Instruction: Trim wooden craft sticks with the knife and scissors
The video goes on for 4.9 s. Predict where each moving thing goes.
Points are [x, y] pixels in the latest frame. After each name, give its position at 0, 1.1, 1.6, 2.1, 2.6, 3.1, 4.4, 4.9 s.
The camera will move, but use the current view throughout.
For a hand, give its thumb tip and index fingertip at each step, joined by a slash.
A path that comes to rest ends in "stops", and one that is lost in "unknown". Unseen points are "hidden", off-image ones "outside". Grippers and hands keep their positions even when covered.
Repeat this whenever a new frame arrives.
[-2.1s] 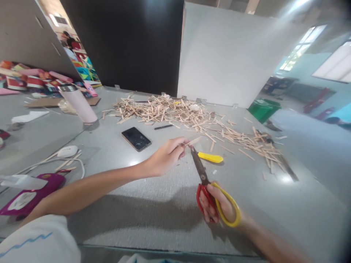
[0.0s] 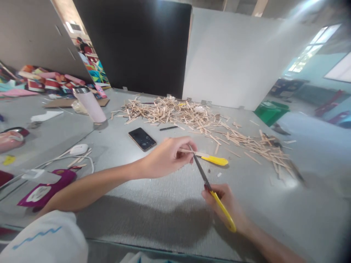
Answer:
scissors with red and yellow handles: [211, 190] [209, 187] [209, 173] [208, 180] [208, 185] [207, 186] [207, 181] [207, 181]
wooden craft stick: [191, 152] [192, 150] [192, 140] [189, 144] [190, 148] [187, 148] [188, 145] [188, 145]
left hand: [192, 155]/[195, 155] [191, 152]/[194, 153] [192, 138]/[191, 142] [192, 137]/[191, 148] [191, 141]/[192, 148] [191, 147]/[193, 149] unknown
right hand: [199, 191]/[215, 204] [199, 188]/[215, 204] [198, 175]/[215, 192] [202, 184]/[211, 203] [201, 189]/[210, 206] [199, 188]/[211, 208] [200, 182]/[211, 207] [200, 183]/[209, 206]

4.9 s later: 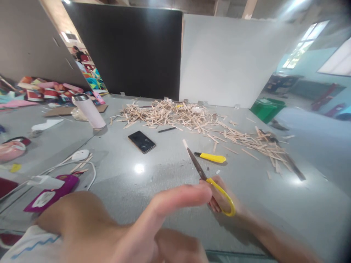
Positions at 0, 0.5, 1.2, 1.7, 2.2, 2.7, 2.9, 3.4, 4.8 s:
wooden craft stick: [185, 145] [186, 145] [186, 143] [186, 142] [187, 148] [184, 155] [184, 155] [185, 154] [184, 152]

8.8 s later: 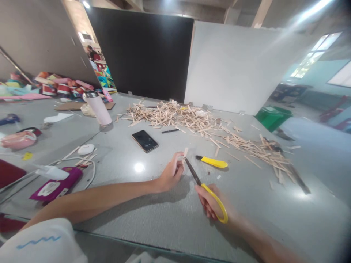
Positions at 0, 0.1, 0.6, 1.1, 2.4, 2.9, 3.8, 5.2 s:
scissors with red and yellow handles: [200, 184] [200, 184] [201, 182] [201, 183] [205, 178] [209, 174] [213, 183] [208, 191]
wooden craft stick: [185, 155] [185, 155] [185, 155] [186, 155] [185, 148] [181, 117] [194, 149] [185, 146]
left hand: [186, 167]/[186, 157] [186, 168]/[185, 157] [185, 167]/[185, 157] [185, 166]/[186, 157] [181, 157]/[185, 151] [179, 120]/[184, 118] [190, 143]/[195, 151] [185, 151]/[185, 152]
right hand: [192, 183]/[204, 206] [192, 184]/[205, 206] [198, 180]/[205, 206] [195, 182]/[205, 204] [202, 174]/[207, 199] [207, 172]/[208, 195] [207, 184]/[211, 208] [205, 195]/[209, 214]

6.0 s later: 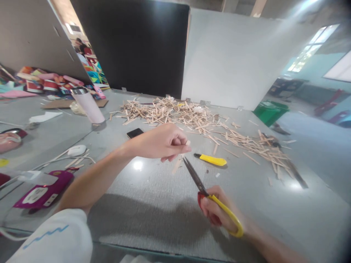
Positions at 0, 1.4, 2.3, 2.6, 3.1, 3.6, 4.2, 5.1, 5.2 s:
scissors with red and yellow handles: [205, 193] [206, 196] [207, 190] [208, 181] [219, 164] [222, 163] [208, 178] [208, 182] [208, 182]
wooden craft stick: [181, 157] [180, 166] [190, 155] [190, 145] [191, 132] [190, 136] [194, 138] [192, 147] [193, 147]
left hand: [192, 150]/[172, 156] [197, 156]/[173, 162] [197, 167]/[199, 162] [196, 153]/[198, 151] [195, 139]/[200, 140] [195, 143]/[194, 146] [196, 149]/[195, 142] [195, 156]/[192, 150] [194, 157]/[192, 150]
right hand: [199, 198]/[206, 216] [193, 205]/[214, 210] [197, 194]/[212, 203] [200, 183]/[210, 198] [209, 165]/[214, 183] [212, 163]/[214, 180] [197, 187]/[207, 196] [198, 185]/[211, 196] [197, 185]/[211, 195]

